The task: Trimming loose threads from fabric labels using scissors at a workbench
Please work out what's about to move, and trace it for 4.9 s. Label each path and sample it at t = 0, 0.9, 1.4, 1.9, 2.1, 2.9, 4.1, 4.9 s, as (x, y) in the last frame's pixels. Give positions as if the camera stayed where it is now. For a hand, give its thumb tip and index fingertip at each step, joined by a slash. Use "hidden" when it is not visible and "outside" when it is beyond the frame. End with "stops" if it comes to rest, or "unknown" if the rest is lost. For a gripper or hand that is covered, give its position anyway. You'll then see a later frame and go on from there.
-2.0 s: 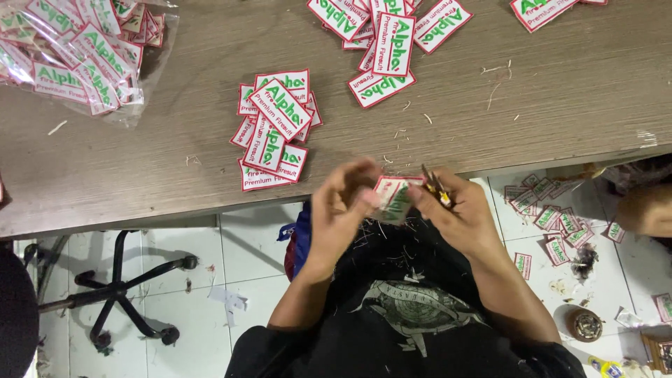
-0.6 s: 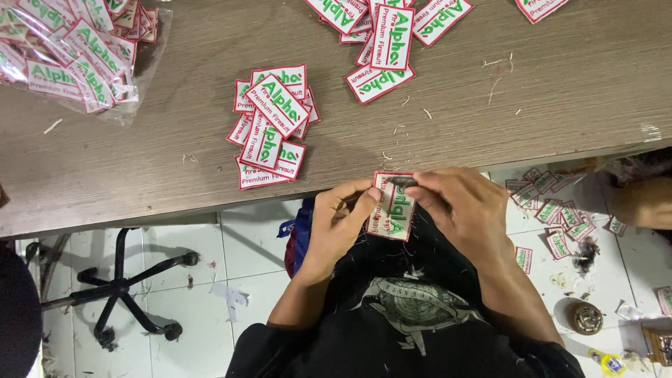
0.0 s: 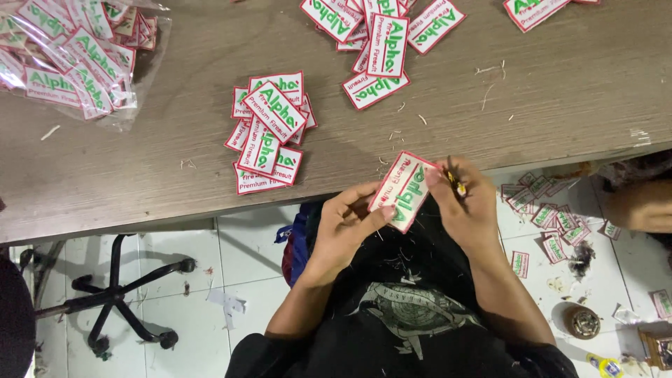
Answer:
white Alpha fabric label with red border: (403, 191) (387, 210) (394, 213) (384, 209) (383, 205) (397, 217) (392, 196) (399, 203)
yellow-handled thread snips: (456, 180) (425, 210) (427, 203) (430, 196) (445, 185) (437, 203) (417, 193) (428, 201)
left hand: (395, 212)/(388, 185) (374, 217)/(372, 174) (378, 219)/(383, 199) (391, 217)/(383, 191) (384, 204)/(380, 201) (392, 216)/(392, 205) (379, 202)/(379, 184) (387, 202)/(384, 189)
right hand: (427, 171)/(428, 179) (415, 212)/(427, 202) (421, 177)/(416, 160) (405, 194)/(408, 197) (440, 187)/(433, 178) (407, 222)/(420, 192) (405, 195)/(425, 183) (409, 199)/(426, 198)

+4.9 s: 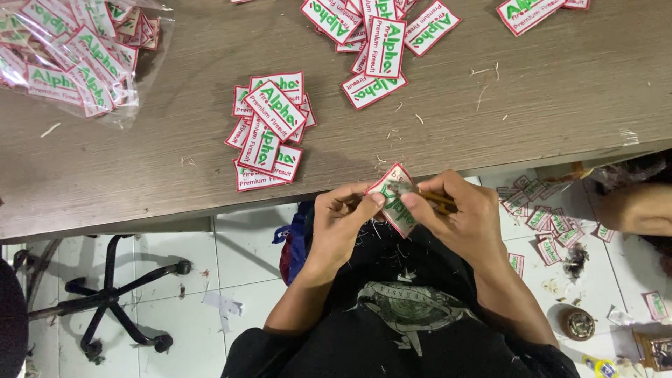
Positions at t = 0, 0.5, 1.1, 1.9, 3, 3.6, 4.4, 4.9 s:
white Alpha fabric label with red border: (397, 198) (399, 206) (385, 180) (388, 184) (386, 206) (376, 194) (378, 199) (391, 199)
yellow-handled thread snips: (425, 196) (424, 196) (414, 187) (405, 198) (424, 192) (417, 188) (418, 185) (424, 192)
left hand: (386, 197)/(383, 185) (387, 187)/(386, 177) (371, 186)/(372, 176) (371, 195)/(375, 187) (329, 163)/(352, 146) (372, 194)/(364, 174) (380, 186)/(370, 168) (359, 174)/(364, 167)
right hand: (407, 195)/(423, 194) (399, 197)/(408, 205) (403, 193)/(421, 183) (388, 201)/(403, 196) (404, 192)/(409, 201) (402, 191)/(423, 186) (395, 203)/(418, 192) (399, 188)/(409, 204)

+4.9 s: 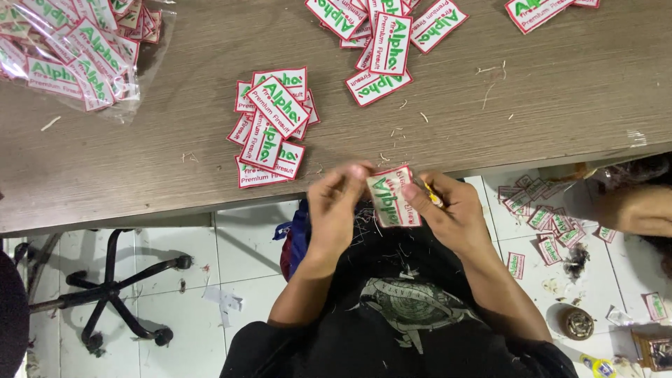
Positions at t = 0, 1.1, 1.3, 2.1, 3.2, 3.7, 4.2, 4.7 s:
white Alpha fabric label with red border: (395, 197) (409, 188) (406, 185) (402, 188) (389, 219) (386, 227) (386, 226) (393, 222)
yellow-handled thread snips: (428, 191) (446, 174) (442, 173) (458, 191) (455, 192) (417, 195) (419, 194) (446, 198)
left hand: (363, 171)/(369, 164) (369, 192)/(392, 187) (393, 201)/(396, 193) (387, 196)/(392, 189) (386, 197)/(390, 191) (386, 204)/(391, 194) (389, 205)/(391, 190) (388, 207)/(376, 195)
right hand: (404, 186)/(414, 202) (430, 175)/(429, 184) (429, 172)/(425, 185) (415, 193)/(421, 190) (440, 189)/(433, 176) (411, 201)/(429, 191) (409, 200)/(427, 195) (425, 190)/(419, 191)

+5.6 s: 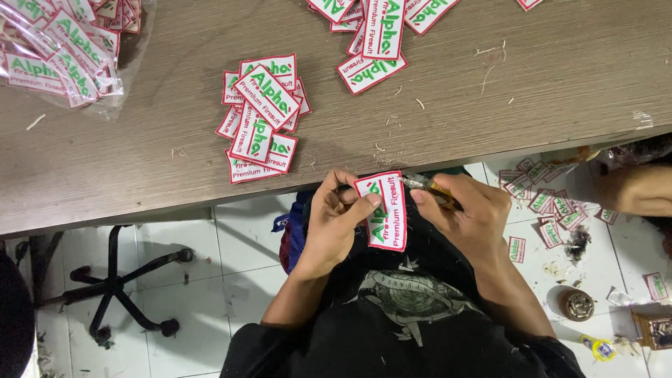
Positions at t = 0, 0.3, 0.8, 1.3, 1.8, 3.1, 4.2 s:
white Alpha fabric label with red border: (383, 211) (383, 210) (378, 213) (374, 215) (374, 215) (418, 175) (357, 166)
yellow-handled thread snips: (428, 188) (428, 189) (423, 188) (431, 192) (422, 192) (453, 175) (421, 193)
left hand: (378, 196)/(361, 185) (377, 195)/(359, 186) (375, 201)/(356, 188) (376, 202)/(358, 187) (377, 202)/(358, 186) (406, 238)/(410, 228) (375, 190)/(360, 169)
right hand: (418, 189)/(433, 186) (416, 189)/(432, 190) (415, 191)/(431, 193) (419, 191)/(429, 195) (411, 192)/(430, 192) (428, 174)/(434, 189) (405, 197)/(426, 193)

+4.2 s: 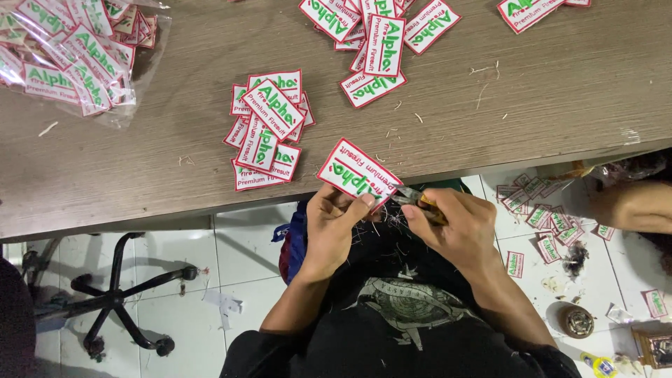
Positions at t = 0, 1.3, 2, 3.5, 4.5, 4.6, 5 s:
white Alpha fabric label with red border: (359, 175) (358, 181) (369, 184) (351, 207) (354, 205) stops
yellow-handled thread snips: (420, 202) (409, 203) (434, 189) (416, 203) stops
left hand: (376, 198)/(362, 178) (376, 200)/(360, 186) (388, 202)/(371, 190) (375, 215)/(361, 198) (375, 216)/(367, 201) (378, 215)/(369, 201) (381, 209)/(368, 197)
right hand: (405, 206)/(425, 202) (399, 208)/(417, 203) (406, 210)/(431, 185) (409, 206)/(424, 204) (415, 207)/(409, 222) stops

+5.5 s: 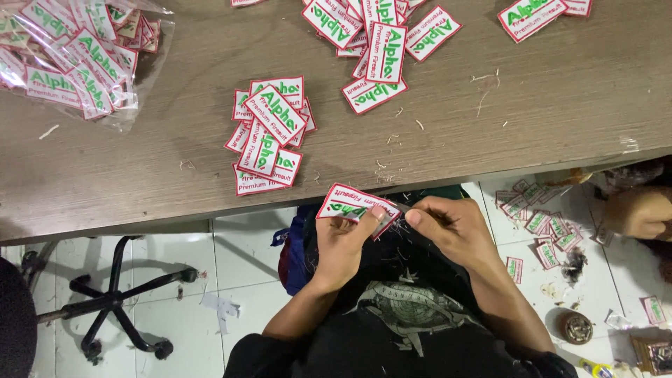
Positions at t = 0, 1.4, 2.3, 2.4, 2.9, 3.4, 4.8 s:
white Alpha fabric label with red border: (358, 210) (359, 208) (387, 185) (379, 192) (388, 215) (392, 211) (274, 116)
yellow-handled thread snips: (416, 211) (418, 209) (440, 193) (433, 199) (417, 217) (434, 199) (410, 144)
left hand: (383, 210)/(373, 200) (384, 208)/(373, 197) (418, 249)/(406, 213) (397, 217)/(390, 204) (391, 218)/(393, 218) (405, 225)/(397, 207) (280, 122)/(266, 106)
right hand: (410, 209)/(409, 227) (406, 205)/(411, 228) (408, 187)/(413, 203) (399, 196)/(403, 208) (401, 205)/(402, 197) (402, 203)/(407, 209) (392, 153)/(387, 152)

